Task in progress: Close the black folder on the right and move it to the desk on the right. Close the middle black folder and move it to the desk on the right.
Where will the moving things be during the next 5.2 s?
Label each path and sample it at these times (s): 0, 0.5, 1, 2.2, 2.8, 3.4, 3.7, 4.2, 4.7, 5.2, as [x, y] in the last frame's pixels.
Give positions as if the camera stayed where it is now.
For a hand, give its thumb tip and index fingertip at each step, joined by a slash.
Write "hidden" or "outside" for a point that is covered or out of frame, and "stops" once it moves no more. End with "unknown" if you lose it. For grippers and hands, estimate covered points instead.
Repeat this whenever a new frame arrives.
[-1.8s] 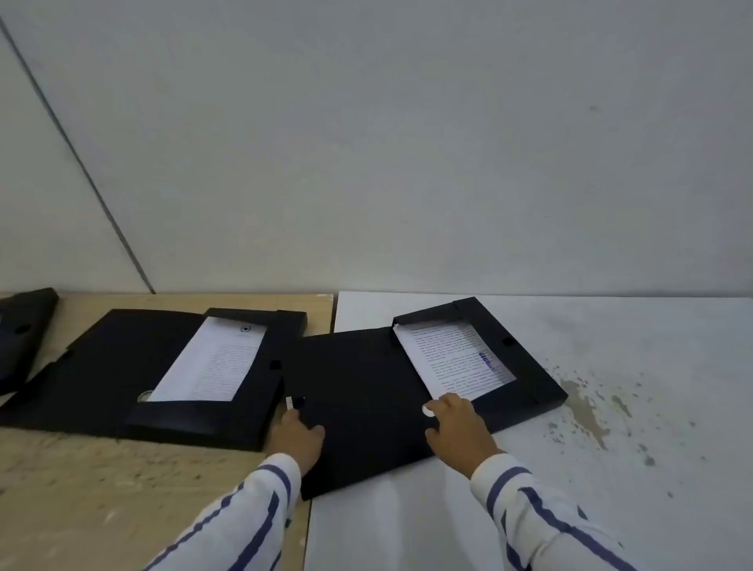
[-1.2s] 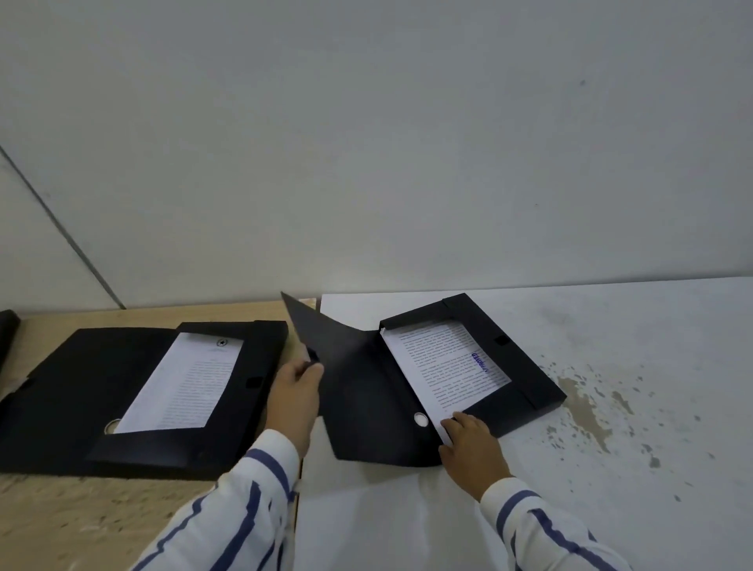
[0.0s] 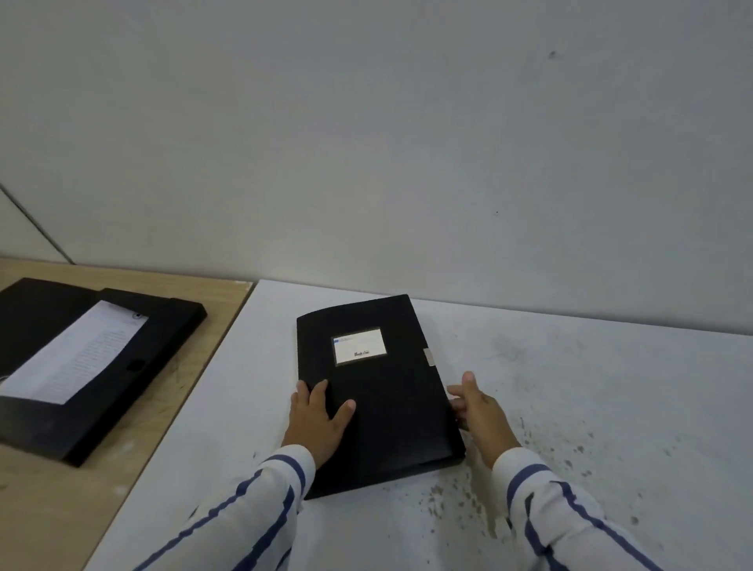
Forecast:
black box folder with white label: [376, 394] [367, 400] [372, 400] [556, 384] [553, 383] [568, 345] stops
left hand: [352, 399]/[324, 378] [356, 414]/[325, 381] [335, 421]/[307, 412] [560, 387]/[521, 373] [556, 386]/[511, 364] [511, 390]/[480, 366] [415, 430]/[391, 403] outside/[35, 561] outside outside
right hand: [462, 375]/[440, 389] [416, 405]/[427, 373] [421, 419]/[439, 415] [653, 415]/[659, 415] [651, 410]/[660, 412] [552, 400]/[549, 375] [447, 435]/[442, 406] outside/[124, 532] outside outside

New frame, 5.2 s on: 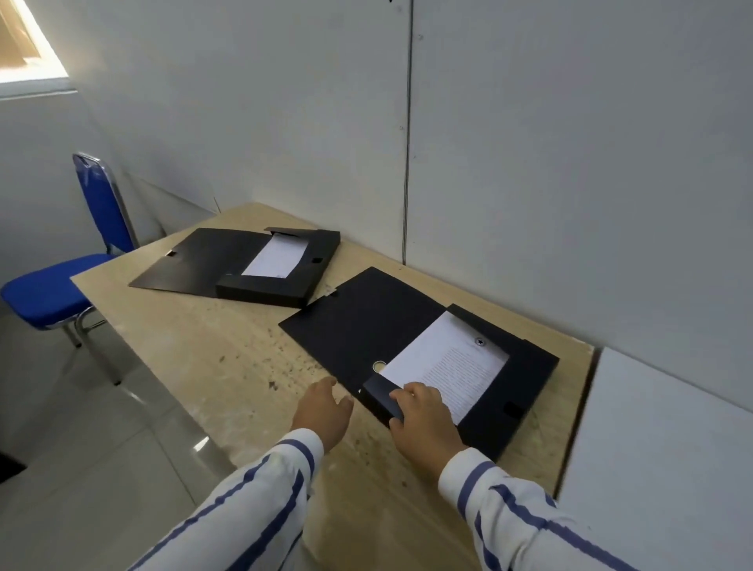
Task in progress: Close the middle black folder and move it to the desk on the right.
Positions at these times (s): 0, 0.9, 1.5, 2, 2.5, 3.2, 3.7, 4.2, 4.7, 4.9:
black box folder with white label: [421, 363] [424, 372] [423, 366] [441, 373] [461, 383] [461, 396] [459, 396] [466, 390] [558, 410] [639, 450]
left hand: [349, 394]/[333, 377] [296, 325]/[287, 321] [297, 285]/[297, 287] [353, 273]/[371, 274] [434, 351]/[421, 342] [432, 377]/[425, 353] [416, 375]/[408, 352] [421, 365]/[413, 359] [516, 385]/[502, 372] [603, 431]/[581, 413]
right hand: [389, 409]/[391, 386] [368, 380]/[378, 368] [369, 381]/[379, 371] [405, 393]/[417, 380] [496, 421]/[494, 410] [483, 416]/[510, 401] [483, 429]/[512, 424] [490, 428]/[507, 421] [619, 467]/[628, 459] [746, 526]/[751, 514]

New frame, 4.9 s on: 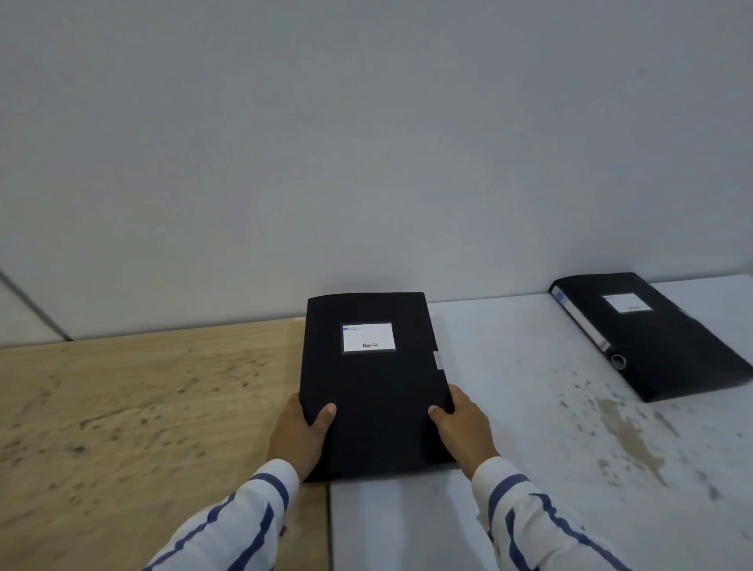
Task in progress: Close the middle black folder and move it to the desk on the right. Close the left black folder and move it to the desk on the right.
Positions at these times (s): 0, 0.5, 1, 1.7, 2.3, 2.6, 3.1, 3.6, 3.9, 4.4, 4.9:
black box folder with white label: [374, 383] [502, 363] [523, 360] [527, 355] [534, 353] [527, 344] [527, 344] [527, 344] hidden hidden hidden
left hand: [332, 402]/[316, 395] [485, 370]/[460, 368] [513, 367]/[482, 364] [522, 368]/[488, 352] [527, 365]/[493, 347] [507, 369]/[477, 351] [369, 431]/[357, 409] outside outside outside outside
right hand: [432, 402]/[433, 388] [575, 378]/[568, 369] [597, 370]/[595, 358] [602, 367]/[588, 382] [591, 370]/[587, 354] [542, 377]/[538, 363] [392, 432]/[389, 403] outside outside outside outside

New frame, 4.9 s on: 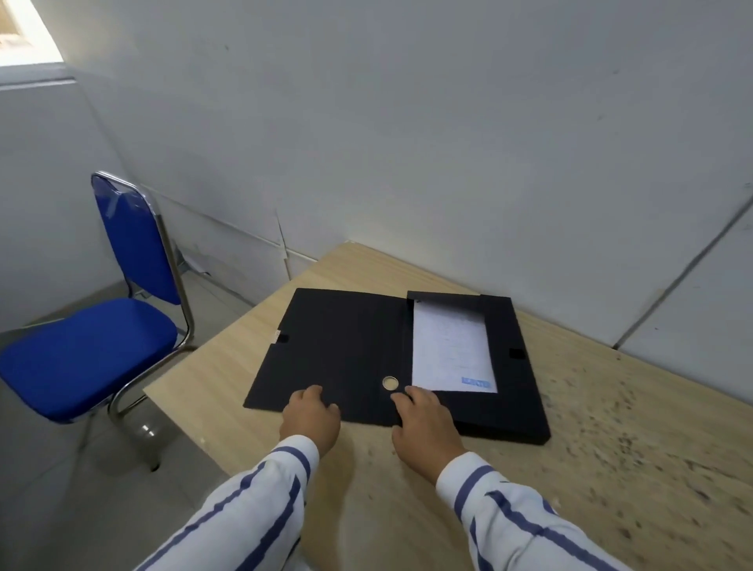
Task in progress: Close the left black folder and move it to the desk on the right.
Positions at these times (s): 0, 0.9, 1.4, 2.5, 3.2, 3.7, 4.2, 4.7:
black box folder with white label: [409, 361] [392, 354] [399, 350] [481, 356] [469, 362] [473, 367] [537, 376] outside
left hand: [332, 403]/[319, 389] [275, 359]/[267, 373] [288, 333]/[284, 339] [477, 359]/[448, 345] [452, 369]/[425, 336] [442, 372]/[420, 359] [500, 372]/[479, 350] outside/[724, 486]
right hand: [397, 418]/[393, 388] [387, 405]/[390, 385] [388, 405]/[391, 385] [543, 367]/[534, 363] [515, 382]/[537, 368] [526, 400]/[535, 389] [603, 427]/[610, 419] outside

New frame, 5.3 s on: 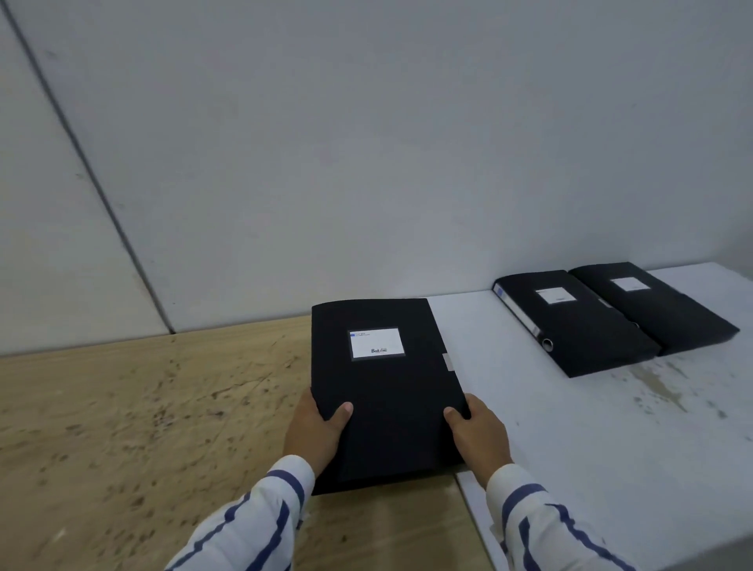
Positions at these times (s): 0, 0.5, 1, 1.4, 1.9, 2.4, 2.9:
black box folder with white label: [385, 390] [464, 357] [488, 340] [492, 337] [491, 332] [489, 330] [498, 329]
left hand: [350, 399]/[325, 383] [435, 365]/[412, 355] [465, 352]/[429, 350] [470, 352]/[431, 344] [467, 348]/[429, 338] [465, 345]/[428, 337] [494, 353]/[464, 333]
right hand: [448, 404]/[450, 400] [517, 370]/[517, 368] [533, 351]/[533, 348] [521, 357]/[518, 347] [521, 348]/[517, 334] [519, 349]/[516, 333] [526, 356]/[520, 339]

